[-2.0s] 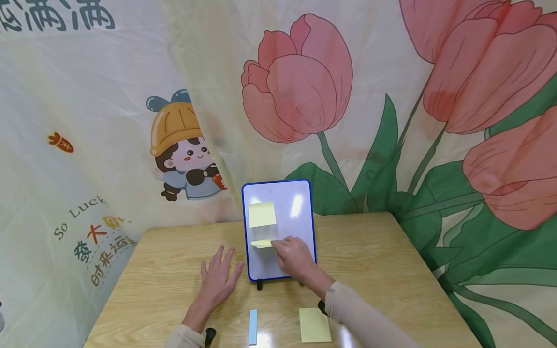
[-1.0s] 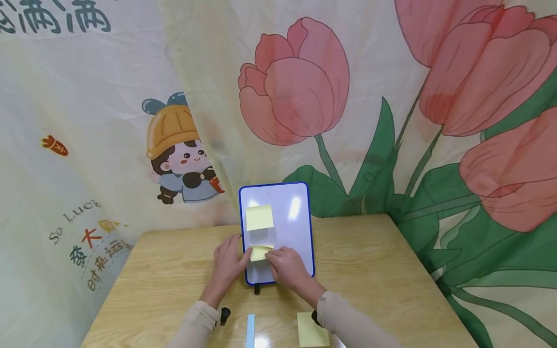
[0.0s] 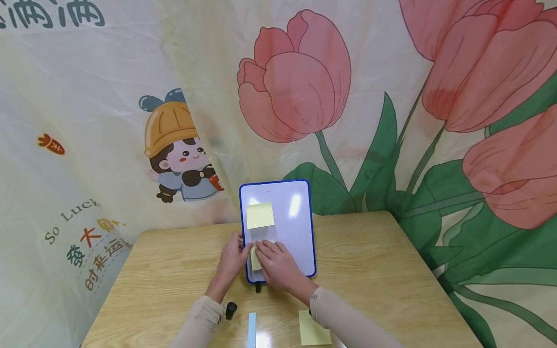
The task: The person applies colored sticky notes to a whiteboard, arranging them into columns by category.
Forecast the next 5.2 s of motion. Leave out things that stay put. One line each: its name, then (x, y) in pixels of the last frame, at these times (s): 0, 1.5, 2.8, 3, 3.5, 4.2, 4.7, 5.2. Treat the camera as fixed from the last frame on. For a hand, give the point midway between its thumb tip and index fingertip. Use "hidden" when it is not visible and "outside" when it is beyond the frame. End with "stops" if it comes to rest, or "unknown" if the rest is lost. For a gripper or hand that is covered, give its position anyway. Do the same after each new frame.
left hand: (246, 242) (247, 242) (230, 270) (225, 284) (219, 304) (218, 309) stops
right hand: (254, 258) (264, 260) (321, 270) (327, 273) (340, 281) (341, 284) (337, 283) (319, 288)

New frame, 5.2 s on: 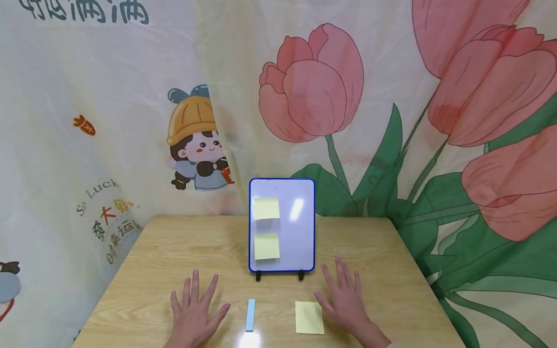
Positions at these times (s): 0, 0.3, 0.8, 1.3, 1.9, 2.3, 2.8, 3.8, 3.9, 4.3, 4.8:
light blue sticky strip: (250, 315) (250, 315) (250, 315) (250, 315) (250, 317) (252, 320) (252, 310) (255, 292) (255, 290) (266, 276) (297, 263)
left hand: (219, 292) (221, 293) (223, 292) (229, 295) (231, 297) (243, 301) (245, 305) unknown
right hand: (317, 280) (293, 286) (254, 306) (247, 328) (250, 324) (248, 312) (248, 301) (254, 284) (255, 282) (267, 273) (293, 257)

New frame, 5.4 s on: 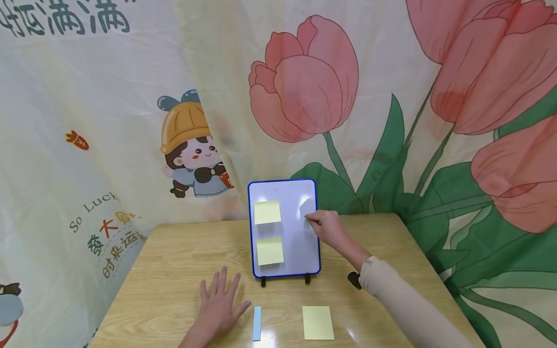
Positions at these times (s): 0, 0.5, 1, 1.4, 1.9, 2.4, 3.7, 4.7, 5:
light blue sticky strip: (307, 221) (300, 204) (295, 208) (295, 209) (296, 211) (296, 213) stops
left hand: (242, 290) (240, 285) (238, 282) (236, 248) (269, 203) (291, 191) (295, 190) (294, 190) (290, 192)
right hand: (304, 220) (298, 204) (294, 212) (294, 217) (294, 219) (293, 220) (294, 227) (302, 250) (317, 254)

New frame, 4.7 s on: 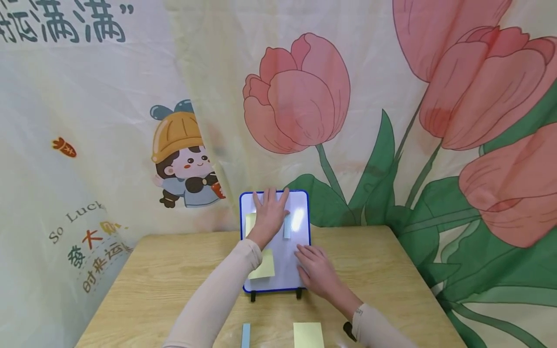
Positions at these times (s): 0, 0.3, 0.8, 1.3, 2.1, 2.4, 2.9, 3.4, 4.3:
left hand: (286, 200) (282, 201) (251, 223) (216, 277) (207, 307) (207, 311) (212, 304) (214, 314) (222, 325)
right hand: (294, 261) (309, 265) (330, 273) (337, 290) (328, 302) (306, 309) (260, 333) (237, 347) outside

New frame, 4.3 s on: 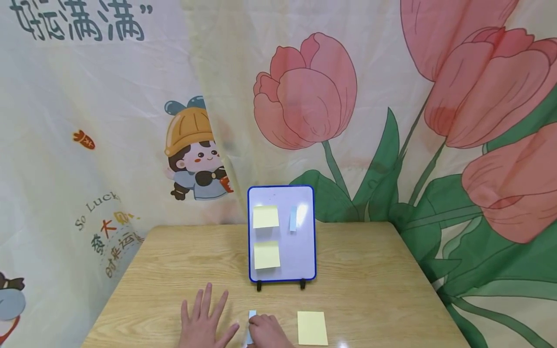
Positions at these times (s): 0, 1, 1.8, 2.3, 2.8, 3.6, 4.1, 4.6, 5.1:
light blue sticky strip: (250, 327) (251, 332) (253, 312) (255, 305) (260, 291) (303, 280) (315, 255) (302, 243) (293, 238)
left hand: (230, 311) (239, 317) (244, 321) (245, 322) (245, 323) (240, 304) (233, 287) (242, 275) (247, 271)
right hand: (248, 344) (245, 324) (250, 303) (253, 297) (258, 287) (301, 279) (313, 256) (303, 243) (294, 239)

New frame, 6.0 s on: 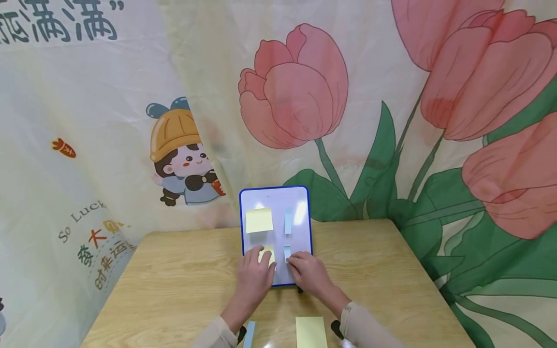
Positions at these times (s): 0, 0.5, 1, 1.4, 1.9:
left hand: (270, 260) (285, 238) (286, 231) (287, 230) unknown

